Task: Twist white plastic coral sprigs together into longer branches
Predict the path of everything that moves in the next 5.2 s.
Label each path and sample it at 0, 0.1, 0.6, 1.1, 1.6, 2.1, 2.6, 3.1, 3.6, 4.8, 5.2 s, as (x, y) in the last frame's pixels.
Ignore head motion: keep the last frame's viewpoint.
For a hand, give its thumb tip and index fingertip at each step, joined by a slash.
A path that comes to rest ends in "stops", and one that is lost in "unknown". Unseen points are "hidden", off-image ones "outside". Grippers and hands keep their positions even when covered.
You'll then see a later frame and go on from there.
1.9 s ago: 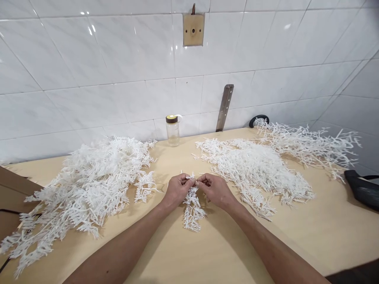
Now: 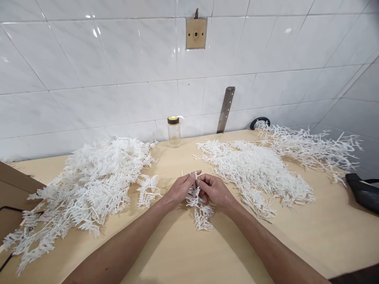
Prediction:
white plastic coral sprig: (198, 204) (199, 203) (201, 197) (201, 196) (198, 192) (197, 194) (192, 201) (186, 198) (192, 198) stops
left hand: (197, 174)/(202, 176) (201, 178)/(202, 182) (200, 180)/(196, 188) (198, 182)/(193, 182) (195, 175)/(194, 179) (195, 176)/(192, 180) (198, 184)/(195, 184) (193, 177)/(188, 179) (194, 179)/(191, 179) (191, 181)/(188, 188) (190, 181)/(191, 186)
right hand: (197, 179)/(199, 187) (198, 178)/(200, 185) (202, 174)/(203, 180) (201, 175)/(200, 181) (201, 179)/(201, 182) (200, 178)/(200, 180) (201, 178)/(200, 181) (198, 182)/(197, 178) (199, 181)/(198, 179) (207, 174)/(206, 178) (208, 172)/(207, 176)

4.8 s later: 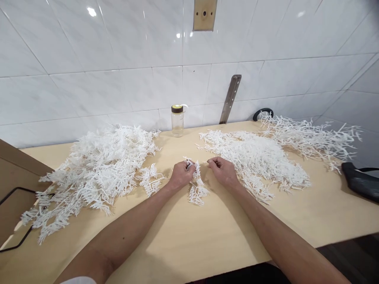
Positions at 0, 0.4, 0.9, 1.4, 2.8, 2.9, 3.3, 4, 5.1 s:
white plastic coral sprig: (196, 183) (196, 184) (196, 184) (196, 184) (197, 185) (197, 185) (190, 187) (194, 187) (190, 188)
left hand: (194, 167)/(191, 173) (193, 167)/(194, 172) (193, 166)/(191, 173) (193, 166)/(194, 171) (194, 168)/(197, 169) stops
right hand: (210, 161)/(208, 165) (210, 159)/(209, 163) (210, 157)/(209, 161) (210, 157)/(209, 161) (210, 159)/(208, 163) (210, 159)/(208, 163) (209, 160)/(208, 164) (196, 163)/(198, 170) (200, 164)/(198, 167)

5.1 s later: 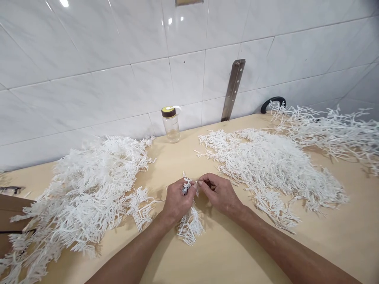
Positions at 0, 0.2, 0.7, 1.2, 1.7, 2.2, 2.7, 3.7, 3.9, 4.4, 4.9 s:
white plastic coral sprig: (190, 216) (191, 215) (191, 216) (195, 214) (199, 213) (199, 215) (192, 220) (189, 224) (192, 225) (200, 219) (196, 222)
left hand: (196, 186)/(197, 186) (195, 186)/(196, 189) (196, 187)/(196, 188) (195, 185)/(194, 186) (195, 187)/(196, 185) (196, 189)/(199, 191) (197, 187)/(199, 188) (198, 191)/(199, 196) (200, 188)/(199, 191) stops
right hand: (201, 183)/(199, 186) (201, 183)/(199, 186) (202, 184)/(201, 187) (219, 174)/(217, 170) (200, 185)/(199, 188) (203, 186)/(198, 187) (203, 187)/(202, 190) (205, 185)/(204, 189) (211, 178)/(212, 180) (206, 183)/(202, 184) (202, 186)/(201, 188)

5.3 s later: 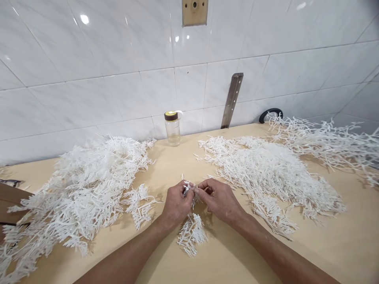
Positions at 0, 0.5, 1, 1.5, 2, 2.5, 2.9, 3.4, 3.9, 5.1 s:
white plastic coral sprig: (192, 224) (193, 223) (186, 228) (189, 220) (193, 219) (186, 224) (190, 222) (199, 213) (200, 213) (197, 215)
left hand: (192, 188)/(194, 190) (196, 189)/(197, 194) (195, 190)/(192, 198) (193, 184)/(192, 193) (195, 186)/(194, 193) (194, 189)/(194, 195) (196, 187)/(195, 194) (194, 187)/(195, 189) (194, 188)/(193, 192) (195, 189)/(192, 196)
right hand: (197, 188)/(197, 193) (202, 189)/(200, 194) (201, 193)/(201, 197) (215, 177)/(216, 177) (200, 188)/(198, 192) (201, 190)/(198, 195) (214, 178)/(215, 181) (200, 188)/(197, 191) (199, 188)/(199, 193) (201, 190)/(200, 196)

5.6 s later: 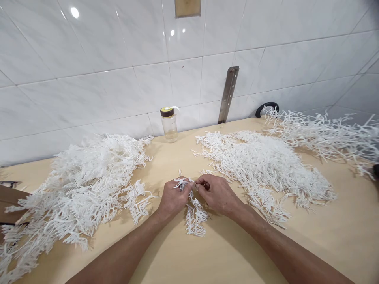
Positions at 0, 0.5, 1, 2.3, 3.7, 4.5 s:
white plastic coral sprig: (194, 210) (186, 216) (183, 219) (185, 213) (189, 213) (186, 217)
right hand: (200, 185)/(199, 191) (200, 185)/(198, 191) (200, 185)/(197, 190) (204, 175)/(202, 176) (200, 187)/(197, 189) (199, 186)/(196, 189)

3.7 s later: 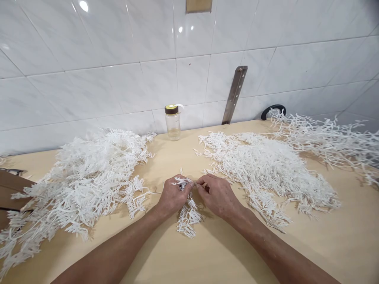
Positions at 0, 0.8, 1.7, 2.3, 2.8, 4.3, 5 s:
white plastic coral sprig: (188, 211) (185, 215) (183, 215) (185, 221) (187, 207) (190, 212) (189, 212)
right hand: (201, 186)/(197, 188) (200, 185)/(197, 188) (196, 185)/(194, 188) (203, 185)/(203, 188) (218, 169)/(216, 166) (202, 186)/(197, 188) (199, 186)/(197, 190)

